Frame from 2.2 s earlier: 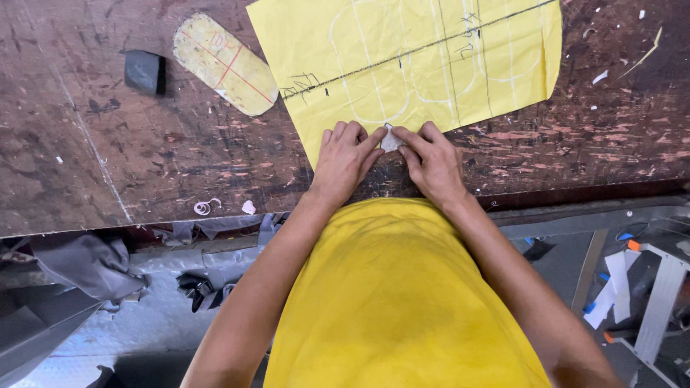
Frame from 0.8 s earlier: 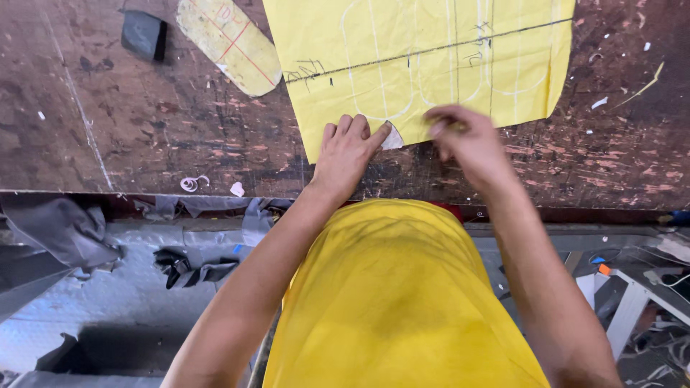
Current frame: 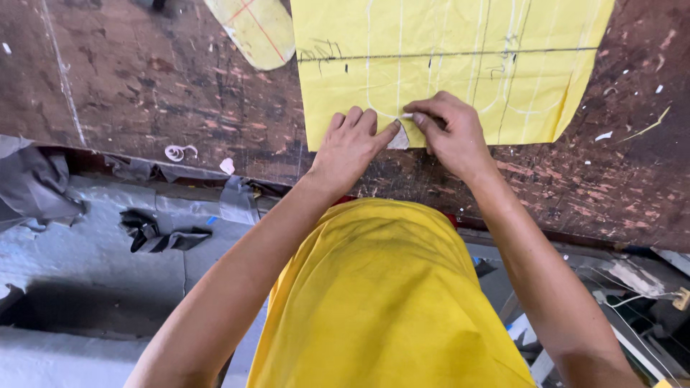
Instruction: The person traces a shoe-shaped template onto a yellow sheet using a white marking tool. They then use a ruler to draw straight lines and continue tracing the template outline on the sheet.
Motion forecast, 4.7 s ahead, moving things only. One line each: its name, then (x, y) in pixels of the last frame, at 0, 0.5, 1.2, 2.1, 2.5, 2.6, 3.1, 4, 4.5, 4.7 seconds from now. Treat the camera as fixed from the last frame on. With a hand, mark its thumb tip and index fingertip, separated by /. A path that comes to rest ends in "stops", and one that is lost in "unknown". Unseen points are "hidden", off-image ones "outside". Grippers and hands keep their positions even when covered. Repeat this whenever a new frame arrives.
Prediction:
small triangular template: (399, 138) (399, 139) (399, 140) (399, 140) (398, 142) (398, 140) (401, 121) (405, 114) (408, 102) (411, 105)
white chalk stick: (410, 115) (399, 118) (403, 122) (417, 150) (434, 137) (424, 130) (421, 124) (428, 79) (415, 82) (416, 87)
left hand: (371, 146)/(397, 122) (371, 147)/(396, 123) (370, 147)/(398, 123) (370, 149)/(397, 126) (372, 150)/(397, 128) (372, 150)/(399, 127) (393, 163)/(406, 135) (432, 151)/(410, 118) (435, 139)/(413, 108) (434, 136)/(412, 104)
right hand: (414, 118)/(410, 111) (405, 121)/(404, 115) (409, 122)/(410, 117) (425, 154)/(423, 148) (439, 143)/(434, 133) (426, 142)/(420, 133) (406, 145)/(409, 126) (439, 84)/(427, 71) (423, 75)/(417, 72) (422, 77)/(416, 74)

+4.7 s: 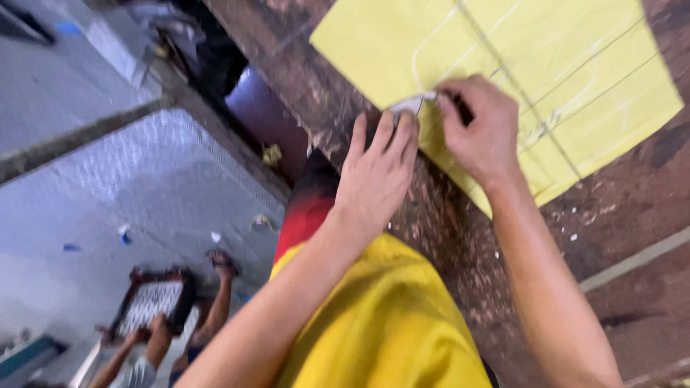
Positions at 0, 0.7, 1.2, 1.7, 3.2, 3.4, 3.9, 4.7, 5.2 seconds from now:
yellow marked sheet: (505, 69) (505, 69) (505, 69) (505, 69) (505, 69) (455, 44) outside (486, 91) (486, 91)
small triangular template: (406, 107) (406, 94) (401, 88) hidden (354, 93) (339, 102) (556, 230) (472, 236) (386, 174)
white chalk stick: (429, 96) (418, 82) (400, 81) (389, 83) (391, 57) (352, 65) hidden hidden (471, 189)
left hand: (405, 157)/(413, 109) (407, 155)/(410, 108) (406, 154)/(407, 113) (408, 157)/(408, 112) outside outside (443, 42)/outside (393, 144)/(402, 112) (372, 169)/(371, 163)
right hand: (443, 92)/(441, 84) (428, 81)/(428, 74) (411, 81)/(408, 74) (402, 83)/(398, 75) (371, 106)/(374, 76) (348, 105)/(348, 80) (547, 224)/(548, 213) (478, 247)/(477, 237) (437, 198)/(445, 190)

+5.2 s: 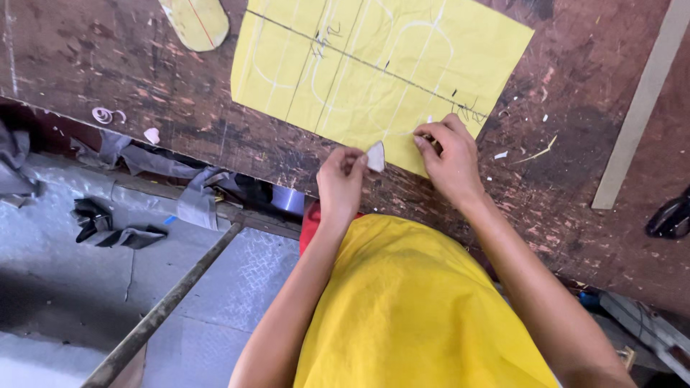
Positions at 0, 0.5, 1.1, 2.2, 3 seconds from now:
small triangular template: (375, 157) (377, 139) stops
white chalk stick: (429, 120) (402, 123) (403, 123) (402, 119) (406, 114)
left hand: (364, 161)/(362, 159) (369, 138)/(362, 135) (357, 137)/(378, 124) (362, 137)/(371, 119) (359, 145)/(381, 131)
right hand: (413, 143)/(415, 134) (384, 155)/(391, 131) (383, 153)/(389, 129) (387, 147)/(389, 127) (391, 143)/(394, 123)

